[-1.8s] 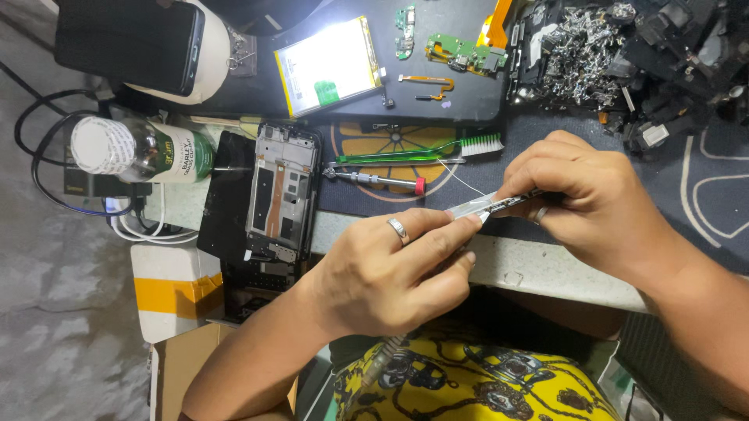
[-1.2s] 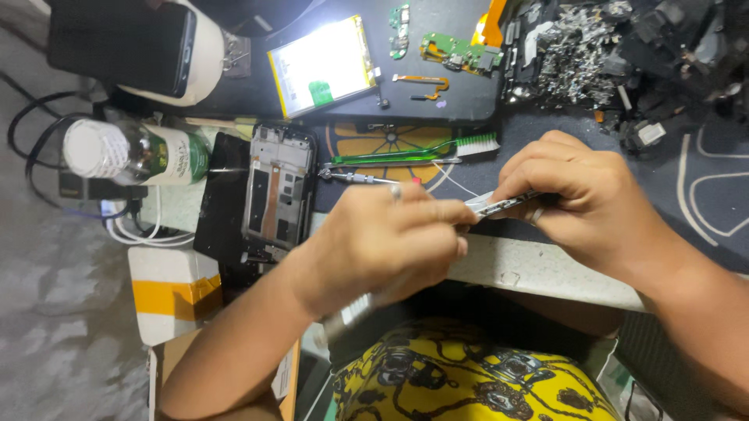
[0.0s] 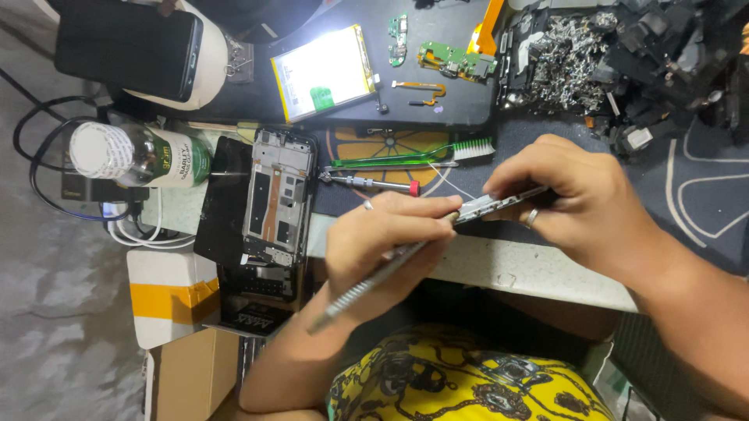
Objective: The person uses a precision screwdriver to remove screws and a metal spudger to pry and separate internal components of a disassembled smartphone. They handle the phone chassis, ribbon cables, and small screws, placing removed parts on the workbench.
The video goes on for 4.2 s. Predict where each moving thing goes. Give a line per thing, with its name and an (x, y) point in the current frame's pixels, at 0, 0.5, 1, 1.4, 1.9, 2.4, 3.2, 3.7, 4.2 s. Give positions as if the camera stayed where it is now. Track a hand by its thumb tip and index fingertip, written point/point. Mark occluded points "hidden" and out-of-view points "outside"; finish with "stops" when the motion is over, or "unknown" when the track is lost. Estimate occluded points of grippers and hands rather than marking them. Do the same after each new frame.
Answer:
phone frame with black display: (470, 213) (473, 226) (473, 229) (474, 230) (474, 231) (468, 235) (467, 240) (466, 238) (547, 64)
silver metal pry tool: (380, 275) (399, 248) (404, 239) (416, 236) (419, 231) (412, 221) (431, 209) (438, 204) (399, 137)
left hand: (448, 235)/(442, 224) (461, 244)/(459, 231) (461, 244)/(461, 235) (464, 243)/(465, 232) (466, 244)/(461, 234) (460, 239)/(457, 231) (475, 233)/(459, 229) (481, 231)/(466, 221) (485, 111)/(484, 90)
right hand: (512, 211)/(500, 187) (506, 237)/(503, 218) (503, 236)/(499, 220) (501, 233)/(498, 217) (502, 233)/(499, 218) (495, 232)/(493, 215) (496, 228)/(495, 213) (503, 225)/(498, 209) (580, 148)/(638, 51)

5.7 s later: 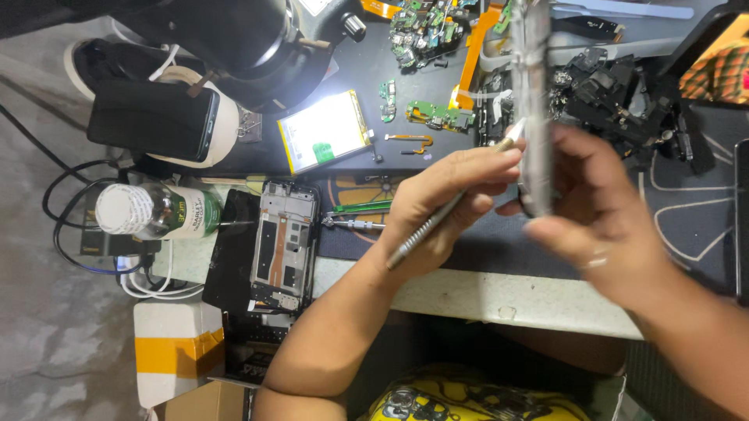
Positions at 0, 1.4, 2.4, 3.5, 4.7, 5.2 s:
phone frame with black display: (535, 108) (486, 120) (525, 116) hidden hidden hidden
silver metal pry tool: (451, 205) (394, 201) (400, 186) (452, 209) (278, 282) (267, 283)
left hand: (483, 199)/(498, 167) (458, 167)/(434, 155) (444, 158)/(433, 145) (478, 172)/(483, 172) (318, 239)/(289, 230) (304, 261)/(263, 256)
right hand: (528, 227)/(537, 128) (488, 234)/(558, 109) (509, 206)/(556, 124) (688, 106)/(732, 68) (517, 164)/(522, 159) (425, 262)/(404, 246)

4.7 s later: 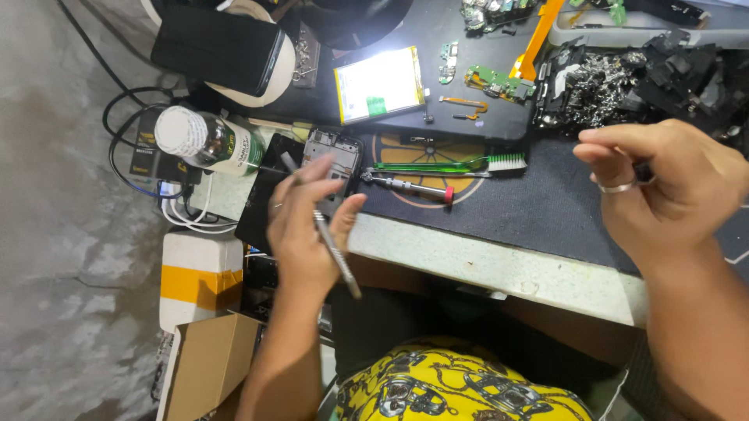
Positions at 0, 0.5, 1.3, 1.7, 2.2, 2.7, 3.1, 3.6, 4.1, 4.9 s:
silver metal pry tool: (323, 230) (303, 233) (485, 268) (378, 232) (364, 223) (374, 201) (399, 209) (440, 199) stops
phone chassis with straight copper ribbon: (324, 187) (320, 196) (542, 238) (530, 231) (520, 234) (531, 237) stops
precision screwdriver with red cap: (410, 186) (410, 186) (410, 186) (410, 186) (410, 186) (410, 186) (410, 186) (410, 186) (410, 186) (430, 179)
left hand: (365, 195)/(338, 182) (341, 217)/(302, 206) (504, 271)/(507, 242) (402, 212)/(419, 182) (388, 189)/(390, 151) (402, 200)/(402, 194) (395, 214)/(388, 200) (392, 206)/(398, 180) (386, 189)/(393, 170) (385, 190)/(388, 185)
right hand: (585, 146)/(593, 140) (464, 235)/(446, 216) (597, 111)/(600, 144) (548, 174)/(566, 172) (497, 264)/(482, 194) (601, 138)/(611, 137) (544, 177)/(581, 182) (500, 212)/(516, 201) stops

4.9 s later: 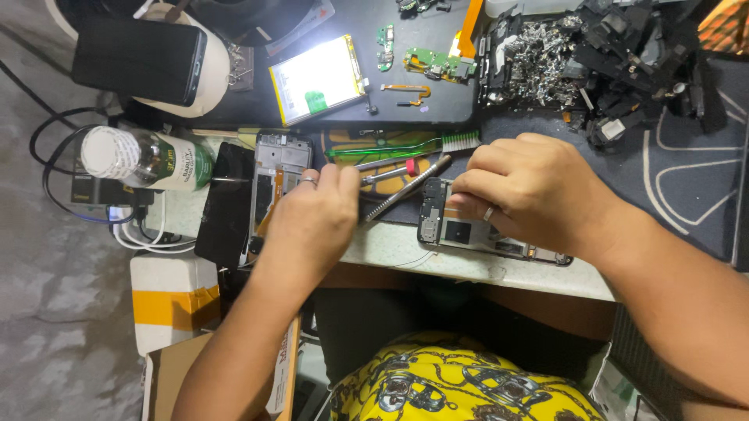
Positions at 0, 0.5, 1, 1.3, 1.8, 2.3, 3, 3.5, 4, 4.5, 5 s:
precision screwdriver with red cap: (377, 177) (277, 116) (457, 42) (468, 51) (469, 61) (451, 56) (471, 68) (472, 65) (465, 61) (472, 77) (476, 84)
left hand: (341, 191)/(343, 185) (315, 169)/(287, 122) (511, 70)/(490, 39) (508, 77)/(496, 53) (515, 85)/(500, 63) (501, 70)/(484, 52) (521, 81)/(508, 66) (519, 82)/(508, 63) (512, 74)/(500, 57) (520, 78)/(502, 77) (524, 82)/(507, 78)
right hand: (453, 204)/(467, 190) (463, 168)/(470, 155) (535, 97)/(545, 62) (526, 100)/(546, 62) (550, 79)/(556, 66) (606, 45)/(609, 36) (563, 83)/(562, 62) (552, 88)/(575, 86) (575, 86)/(591, 72) (555, 87)/(570, 63) (574, 81)/(570, 72)

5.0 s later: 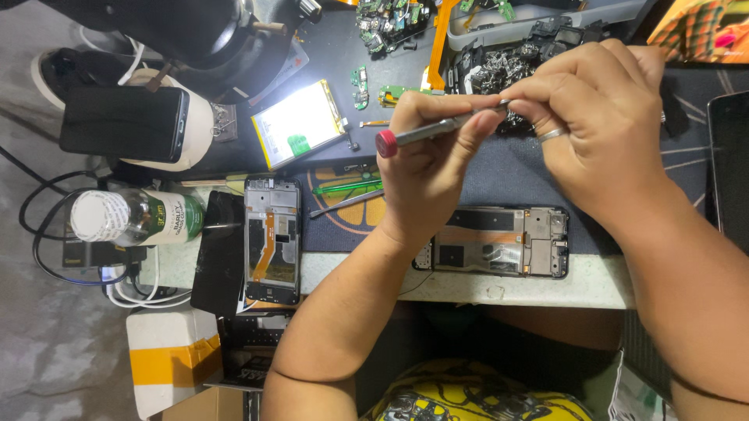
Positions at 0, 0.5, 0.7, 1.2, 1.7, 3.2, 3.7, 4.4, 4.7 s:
precision screwdriver with red cap: (440, 126) (432, 116) (435, 117) (440, 127) (429, 119) (350, 211) (389, 218) (405, 213) (410, 209)
left hand: (483, 120)/(468, 118) (472, 112)/(462, 112) (475, 115)/(465, 113) (481, 123)/(468, 118) (474, 117)/(461, 115) (390, 219)/(285, 185) (411, 222)/(364, 205) (419, 221)/(394, 202) (421, 217)/(401, 198)
right hand: (530, 112)/(525, 105) (522, 114)/(523, 100) (519, 114)/(523, 103) (519, 111)/(533, 103) (560, 104)/(557, 93) (450, 224)/(436, 203) (448, 230)/(438, 213) (448, 233)/(443, 216) (452, 234)/(446, 213)

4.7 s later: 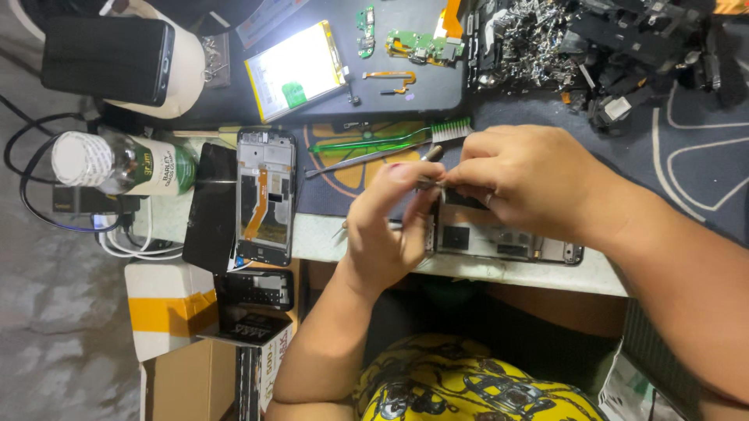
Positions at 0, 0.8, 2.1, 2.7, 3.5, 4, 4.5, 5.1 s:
precision screwdriver with red cap: (417, 180) (415, 177) (425, 166) (427, 170) (429, 167) (423, 169) (403, 173) (391, 172)
left hand: (429, 188)/(406, 168) (430, 180)/(408, 167) (442, 171)/(425, 154) (442, 177)/(419, 154) (439, 174)/(418, 157) (431, 173)/(405, 154) (431, 181)/(365, 158) (418, 173)/(354, 155)
right hand: (462, 209)/(458, 185) (464, 200)/(456, 180) (452, 196)/(462, 179) (463, 196)/(458, 178) (468, 192)/(461, 178) (475, 195)/(461, 176) (464, 193)/(461, 175) (461, 206)/(461, 174)

